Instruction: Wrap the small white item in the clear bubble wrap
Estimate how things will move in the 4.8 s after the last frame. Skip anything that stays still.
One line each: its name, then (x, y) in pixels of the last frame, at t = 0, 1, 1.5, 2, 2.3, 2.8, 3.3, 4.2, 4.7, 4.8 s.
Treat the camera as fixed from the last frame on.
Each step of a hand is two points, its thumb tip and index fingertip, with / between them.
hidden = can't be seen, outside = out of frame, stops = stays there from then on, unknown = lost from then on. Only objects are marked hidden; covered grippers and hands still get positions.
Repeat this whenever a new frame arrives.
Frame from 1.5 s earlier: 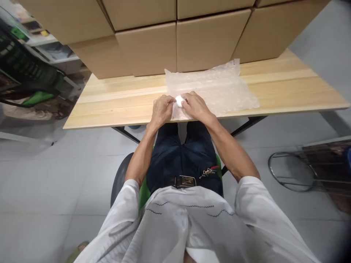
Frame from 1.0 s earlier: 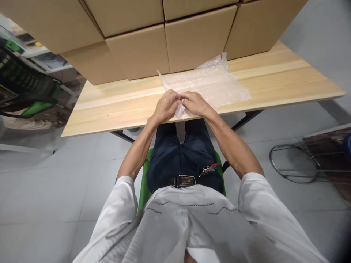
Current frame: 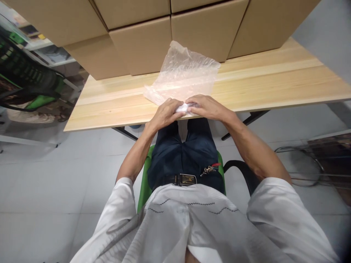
small white item: (183, 108) (196, 107) (190, 108) (197, 104) (195, 102) (196, 97) (197, 100) (195, 96) stops
clear bubble wrap sheet: (183, 79) (186, 82) (188, 80) (189, 78) (189, 78) (186, 79) (187, 80) (191, 78) stops
left hand: (184, 113)/(183, 106) (195, 101)/(193, 105) (192, 95)/(195, 96) (194, 107)/(194, 101) (196, 106)/(195, 104) (191, 97)/(190, 101) (191, 95)/(190, 97) (189, 100)/(185, 99) (184, 91)/(181, 93) (182, 91)/(180, 92)
right hand: (188, 109)/(183, 105) (207, 98)/(203, 97) (192, 111)/(185, 106) (193, 106)/(190, 103) (195, 102)/(191, 102) (200, 93)/(199, 96) (205, 98)/(205, 100) (190, 102)/(189, 97) (199, 89)/(197, 91) (199, 88)/(196, 93)

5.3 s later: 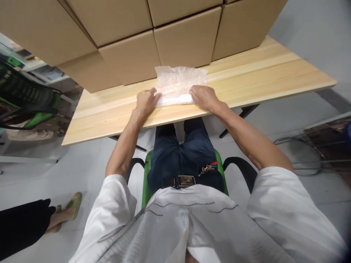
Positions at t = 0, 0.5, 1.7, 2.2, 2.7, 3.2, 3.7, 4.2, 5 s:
clear bubble wrap sheet: (179, 85) (176, 85) (177, 86) (177, 86) (176, 87) (181, 88) (181, 89) (182, 90) (180, 93)
left hand: (160, 93)/(157, 93) (183, 105)/(186, 97) (181, 96)/(179, 101) (167, 95)/(167, 98) (184, 103)/(189, 95) (183, 103)/(188, 98) (181, 103)/(186, 91) (180, 99)/(180, 99) (186, 85)/(181, 88)
right hand: (188, 91)/(188, 95) (191, 93)/(188, 94) (184, 99)/(187, 95) (185, 90)/(189, 97) (182, 92)/(187, 93) (203, 87)/(201, 88) (188, 101)/(184, 96) (187, 97)/(187, 98) (185, 90)/(185, 87)

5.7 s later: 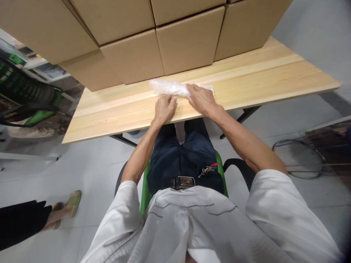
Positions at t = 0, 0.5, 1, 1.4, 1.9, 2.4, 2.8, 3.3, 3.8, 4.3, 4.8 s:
clear bubble wrap sheet: (180, 90) (194, 81) (190, 86) (190, 94) (185, 92) (177, 90) (178, 95) (179, 92) (177, 92) (172, 89) (171, 89)
left hand: (177, 97)/(177, 103) (190, 80)/(190, 82) (192, 105)/(191, 88) (188, 102)/(190, 92) (187, 95)/(184, 82) (175, 78)/(171, 73) (177, 87)/(173, 85) (185, 90)/(184, 82) (182, 98)/(184, 86) (177, 93)/(179, 85) (176, 90)/(178, 87)

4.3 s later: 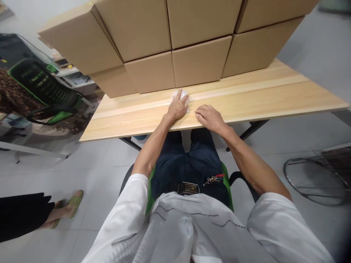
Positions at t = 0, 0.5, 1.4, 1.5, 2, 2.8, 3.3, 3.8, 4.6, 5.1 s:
left hand: (186, 103)/(188, 96) (186, 100)/(188, 98) (183, 101)/(184, 94) (184, 101)/(186, 94) (184, 101)/(184, 95) (184, 104)/(183, 93) (153, 78)/(155, 70) (190, 96)/(185, 88) (182, 108)/(176, 100) (140, 90)/(148, 105)
right hand: (196, 115)/(192, 115) (196, 115)/(192, 116) (188, 108)/(185, 109) (187, 108)/(184, 109) (185, 108)/(184, 109) (186, 110)/(185, 110) (193, 90)/(190, 84) (189, 102)/(186, 96) (187, 114)/(185, 112) (193, 106)/(190, 106)

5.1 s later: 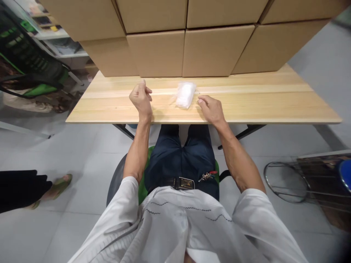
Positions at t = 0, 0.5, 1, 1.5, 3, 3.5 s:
left hand: (143, 71)/(151, 91) (146, 82)/(149, 102) (147, 83)/(149, 104) (152, 83)/(150, 104) (157, 84)/(156, 104) (180, 107)/(178, 108)
right hand: (198, 100)/(194, 99) (199, 99)/(196, 101) (197, 102)/(194, 102) (197, 103)/(194, 97) (185, 105)/(182, 104) (183, 92)/(186, 96)

